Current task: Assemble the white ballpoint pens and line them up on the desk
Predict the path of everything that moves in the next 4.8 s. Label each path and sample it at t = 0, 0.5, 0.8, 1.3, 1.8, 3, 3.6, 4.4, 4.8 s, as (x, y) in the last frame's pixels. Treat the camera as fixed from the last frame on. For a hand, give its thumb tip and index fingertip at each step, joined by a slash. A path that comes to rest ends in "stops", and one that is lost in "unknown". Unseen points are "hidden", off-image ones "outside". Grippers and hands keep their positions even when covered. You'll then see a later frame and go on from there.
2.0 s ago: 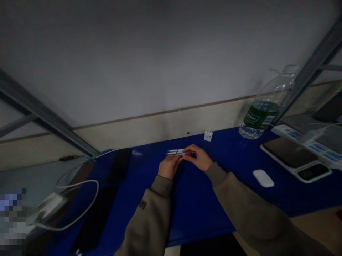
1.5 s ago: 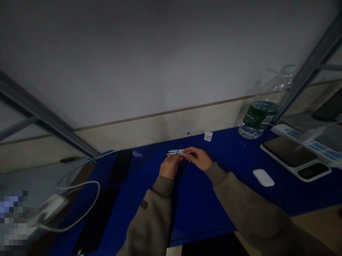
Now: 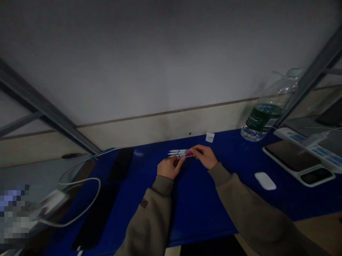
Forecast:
red pen grip section: (190, 154) (201, 149) (202, 148) (202, 147) (209, 143) stops
left hand: (184, 159)/(177, 164) (181, 157)/(178, 161) (181, 158)/(182, 155) stops
right hand: (191, 149)/(190, 152) (205, 145)/(203, 143) (199, 145)/(196, 144) (203, 148)/(203, 146) (186, 156)/(182, 153) (193, 150)/(187, 149) stops

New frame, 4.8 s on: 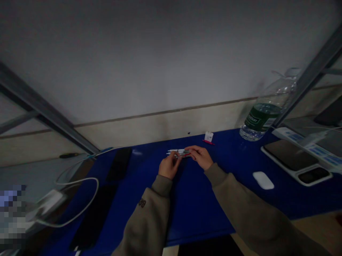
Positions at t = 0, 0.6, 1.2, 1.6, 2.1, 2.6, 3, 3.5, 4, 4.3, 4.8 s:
red pen barrel: (177, 156) (176, 157) (176, 157) (175, 157) (177, 159) (178, 159) (179, 159) (180, 158) (180, 159) (183, 160) (182, 161)
red pen grip section: (208, 143) (208, 143) (206, 144) (205, 144) (196, 147) (190, 151) (185, 155) (184, 156) (184, 158) (187, 159) (185, 161)
right hand: (190, 151)/(185, 150) (182, 160)/(176, 154) (202, 144)/(201, 141) (207, 147)/(209, 143) (195, 148)/(196, 145) (194, 146)/(190, 147) (188, 151)/(186, 152) (185, 157)/(184, 157) (184, 159)/(183, 159) (186, 155)/(188, 161) (185, 156)/(187, 161)

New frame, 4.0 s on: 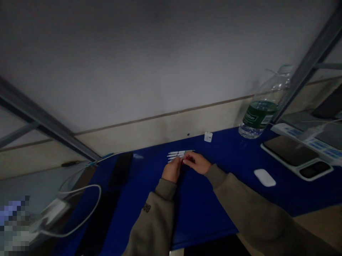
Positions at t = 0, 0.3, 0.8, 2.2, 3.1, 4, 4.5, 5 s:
red pen barrel: (181, 161) (184, 161) (183, 163) (183, 161) (153, 161) stops
red pen grip section: (184, 159) (187, 160) (186, 162) (187, 159) (157, 154) stops
left hand: (182, 161)/(183, 163) (187, 164)/(187, 159) (183, 161)/(182, 162) (186, 163)/(185, 160) (158, 157)/(154, 156) (182, 160)/(183, 156) (181, 159)/(181, 159) (181, 160)/(181, 160)

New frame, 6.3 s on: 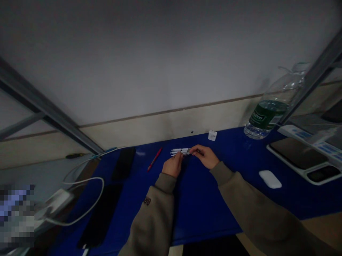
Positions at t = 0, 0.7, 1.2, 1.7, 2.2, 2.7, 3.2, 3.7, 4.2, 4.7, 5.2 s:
gray pen grip section: (191, 153) (203, 144) (212, 141) stops
right hand: (194, 153)/(190, 153) (204, 145)/(202, 143) (194, 149)/(189, 148) (191, 154)/(189, 155) (188, 157)/(187, 160) (192, 152)/(191, 154) (193, 151)/(191, 152) (192, 152)/(190, 151) (193, 152)/(190, 151) stops

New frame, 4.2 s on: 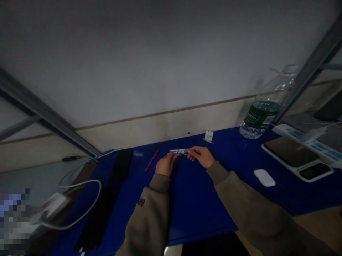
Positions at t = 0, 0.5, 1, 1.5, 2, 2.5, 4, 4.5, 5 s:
white ballpoint pen: (176, 156) (176, 156) (176, 156) (178, 158) (180, 159) (181, 158) (181, 158) (181, 161) (183, 160)
gray pen grip section: (208, 142) (208, 142) (208, 142) (208, 142) (208, 142) (207, 141) (188, 152) (186, 158) (187, 159)
left hand: (177, 157)/(177, 156) (177, 157)/(176, 156) (177, 157)/(176, 157) (181, 160)/(180, 159) (185, 161)/(182, 161) (185, 160)/(180, 166) (184, 160)/(180, 162) (187, 163)/(183, 158) (187, 163)/(185, 159)
right hand: (189, 153)/(187, 152) (190, 151)/(186, 151) (190, 150)/(187, 151) (192, 149)/(188, 148) (185, 156)/(179, 157) (204, 143)/(202, 143) (190, 151)/(188, 150) (185, 157)/(186, 161) (186, 155)/(189, 162)

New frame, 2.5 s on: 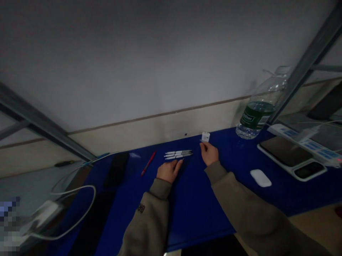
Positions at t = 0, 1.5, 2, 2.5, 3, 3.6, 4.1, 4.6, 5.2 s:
gray pen grip section: (204, 143) (184, 155) (183, 161) (183, 161) (183, 159) (183, 160) (184, 159) (183, 161) (182, 155)
left hand: (182, 162)/(177, 168) (180, 162)/(177, 165) (184, 165)/(180, 161) (184, 165)/(182, 161) (182, 164)/(183, 162) (183, 165)/(182, 162) (184, 166)/(183, 164) (184, 166)/(183, 162) (177, 161)/(175, 157)
right hand: (201, 145)/(199, 145) (187, 153)/(184, 153) (182, 159)/(183, 163) (183, 157)/(186, 164) (183, 159)/(184, 165) (183, 159)/(187, 167) (183, 158)/(183, 162) (183, 160)/(184, 164) (187, 152)/(189, 161)

